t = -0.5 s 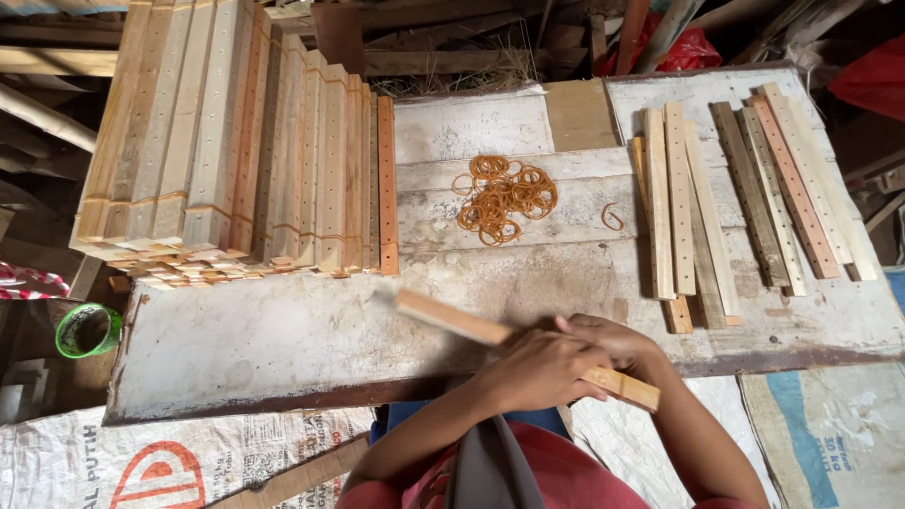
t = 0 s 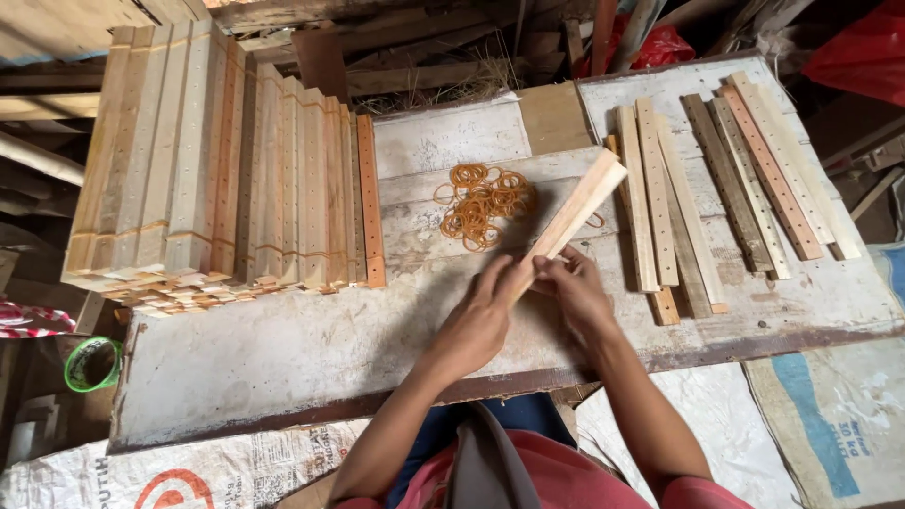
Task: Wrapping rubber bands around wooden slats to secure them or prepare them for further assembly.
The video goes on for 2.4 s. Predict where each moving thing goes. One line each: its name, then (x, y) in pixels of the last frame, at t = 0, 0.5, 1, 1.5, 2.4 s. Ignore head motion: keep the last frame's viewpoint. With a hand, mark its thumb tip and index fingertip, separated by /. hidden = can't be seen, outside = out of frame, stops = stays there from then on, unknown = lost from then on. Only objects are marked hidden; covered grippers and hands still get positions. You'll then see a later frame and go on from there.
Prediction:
bundle of pale wooden slats: (556, 236) (474, 282) (451, 298) (438, 305) (430, 301)
orange rubber band: hidden hidden hidden (501, 218) (521, 214)
left hand: (495, 320)/(524, 268) (440, 314)/(443, 288) (517, 288)/(509, 268) (499, 293)/(494, 277) (492, 283)/(483, 264)
right hand: (533, 259)/(538, 249) (580, 230)/(570, 224) (550, 243)/(544, 237) (502, 222)/(500, 216) (537, 221)/(533, 204)

